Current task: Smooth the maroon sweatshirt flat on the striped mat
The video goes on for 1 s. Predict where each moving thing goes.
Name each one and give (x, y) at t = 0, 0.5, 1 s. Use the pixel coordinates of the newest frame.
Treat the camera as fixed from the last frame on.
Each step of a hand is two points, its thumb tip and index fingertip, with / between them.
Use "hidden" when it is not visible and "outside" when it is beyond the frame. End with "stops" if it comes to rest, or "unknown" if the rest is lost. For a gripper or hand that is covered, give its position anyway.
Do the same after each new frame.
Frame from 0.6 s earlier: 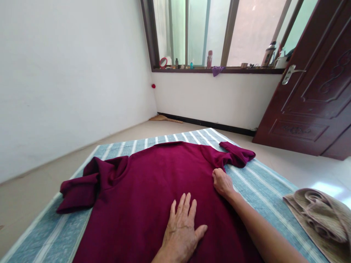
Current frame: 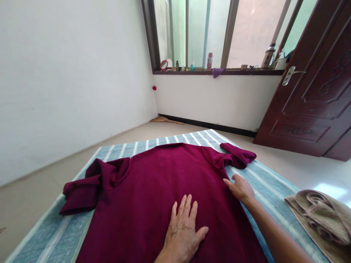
left hand: (204, 230)/(197, 203) (189, 208)/(185, 193) (185, 203)/(177, 191)

